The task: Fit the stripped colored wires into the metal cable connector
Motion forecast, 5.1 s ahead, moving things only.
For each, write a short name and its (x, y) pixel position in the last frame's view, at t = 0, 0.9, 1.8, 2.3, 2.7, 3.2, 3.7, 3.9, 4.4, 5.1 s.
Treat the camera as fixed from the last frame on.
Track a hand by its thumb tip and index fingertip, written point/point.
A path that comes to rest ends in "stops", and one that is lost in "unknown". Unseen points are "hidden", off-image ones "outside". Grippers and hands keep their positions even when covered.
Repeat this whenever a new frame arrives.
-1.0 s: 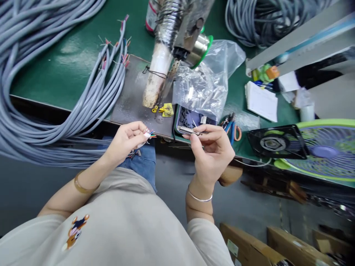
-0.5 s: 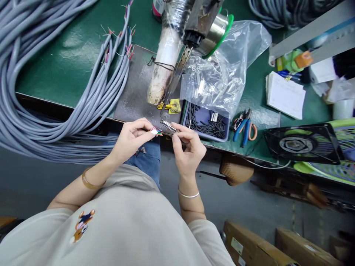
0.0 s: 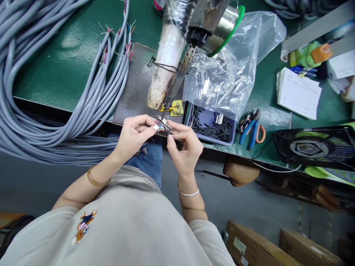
right hand: (169, 136)/(169, 141) (169, 135)/(168, 139) (167, 135)/(167, 138) (168, 134)/(170, 138) (167, 133)/(167, 137) stops

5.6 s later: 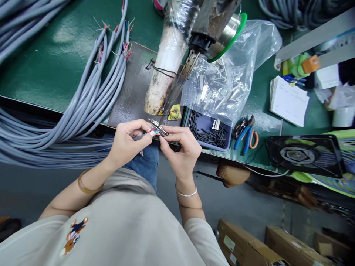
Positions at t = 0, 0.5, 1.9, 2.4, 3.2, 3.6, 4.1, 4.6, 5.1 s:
metal multi-pin cable connector: (159, 128) (160, 126) (160, 127) (159, 126) (160, 141) (158, 144) (159, 147) (158, 141) (158, 130)
gray cable with stripped colored wires: (150, 133) (150, 131) (150, 130) (150, 130) (148, 146) (147, 150) (147, 149) (148, 145) (149, 133)
left hand: (155, 134)/(151, 138) (153, 132)/(152, 137) (154, 131)/(150, 136) (154, 131)/(151, 135) (152, 150)/(149, 154) (151, 155)/(149, 156) (153, 152)/(150, 153) (156, 148)/(148, 146) (156, 135)/(148, 135)
right hand: (162, 137)/(163, 142) (162, 135)/(163, 141) (161, 134)/(163, 142) (160, 134)/(161, 141) (164, 150)/(158, 151) (162, 153)/(158, 154) (187, 164)/(180, 165) (163, 151)/(164, 153) (162, 142)/(161, 149)

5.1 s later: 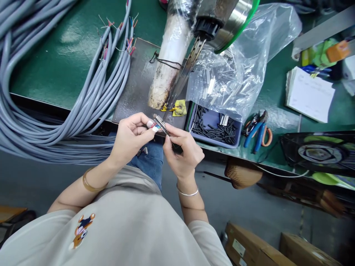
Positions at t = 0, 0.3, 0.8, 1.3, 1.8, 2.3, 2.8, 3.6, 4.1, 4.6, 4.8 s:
metal multi-pin cable connector: (161, 125) (161, 121) (162, 118) (162, 119) (162, 118) (161, 120) (160, 119) (160, 117) (159, 118) (161, 125) (161, 125)
gray cable with stripped colored wires: (153, 128) (153, 124) (154, 121) (154, 121) (153, 121) (153, 123) (152, 122) (152, 122) (153, 122) (153, 131) (152, 130)
thin solder wire: hidden hidden hidden hidden hidden (195, 120) hidden hidden (192, 120) (206, 130) (202, 127)
left hand: (160, 130)/(151, 131) (159, 127)/(152, 127) (162, 124)/(152, 124) (161, 123)/(152, 124) (163, 123)/(152, 123) (161, 127)/(151, 126) (160, 126)/(152, 125) (163, 124)/(153, 125) (165, 123)/(152, 125) (162, 133)/(152, 131) (164, 133)/(150, 133)
right hand: (166, 137)/(165, 145) (167, 134)/(167, 141) (169, 131)/(170, 136) (167, 131)/(168, 136) (166, 129)/(167, 133) (166, 130)/(166, 137) (164, 129)/(164, 134) (165, 129)/(163, 131) (162, 129)/(160, 131) (205, 152)/(220, 144) (179, 138)/(181, 135)

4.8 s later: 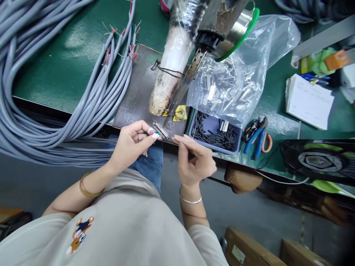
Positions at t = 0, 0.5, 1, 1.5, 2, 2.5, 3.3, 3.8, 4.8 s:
metal multi-pin cable connector: (161, 131) (163, 125) (163, 124) (163, 126) (164, 125) (166, 136) (162, 154) (168, 157) (166, 145)
gray cable with stripped colored wires: (153, 135) (155, 129) (155, 128) (155, 129) (155, 130) (154, 140) (148, 161) (156, 163) (155, 149)
thin solder wire: (202, 134) (194, 127) hidden hidden hidden hidden (181, 146) (184, 143) hidden
left hand: (164, 139)/(150, 138) (165, 132)/(154, 132) (164, 130)/(154, 130) (162, 132)/(154, 133) (163, 131)/(155, 132) (161, 142)/(157, 143) (150, 168)/(149, 164) (152, 167)/(160, 173) (159, 154)/(156, 148)
right hand: (179, 144)/(181, 141) (168, 136)/(168, 141) (167, 134)/(168, 138) (166, 135)/(168, 142) (165, 134)/(166, 138) (171, 137)/(171, 143) (168, 166)/(171, 170) (171, 158)/(174, 160) unknown

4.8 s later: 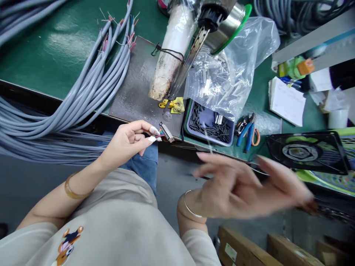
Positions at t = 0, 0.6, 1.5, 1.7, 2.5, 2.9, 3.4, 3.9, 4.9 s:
metal multi-pin cable connector: (166, 132) (163, 127) (159, 132) (164, 134) (162, 122) (163, 115) stops
gray cable with stripped colored wires: (155, 137) (152, 134) (147, 136) (153, 137) (154, 125) (154, 117) (155, 115) (154, 117) (153, 120)
thin solder wire: hidden hidden (185, 135) (193, 127) hidden hidden hidden hidden hidden
left hand: (159, 142)/(155, 137) (151, 145)/(153, 140) (148, 144)/(145, 144) (157, 142)/(152, 141) (162, 128)/(152, 129) (160, 119)/(154, 122) (160, 118)/(155, 120) (160, 119)/(152, 121) (158, 121)/(152, 123)

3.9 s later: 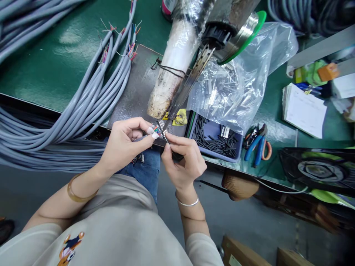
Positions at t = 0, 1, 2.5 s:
metal multi-pin cable connector: (163, 131) (162, 132) (169, 150)
gray cable with stripped colored wires: (153, 133) (151, 136) (148, 153)
left hand: (159, 135)/(150, 137) (157, 137)/(151, 139) (157, 156)/(149, 151)
right hand: (166, 144)/(166, 151) (165, 145)/(165, 150) (168, 155)/(168, 160)

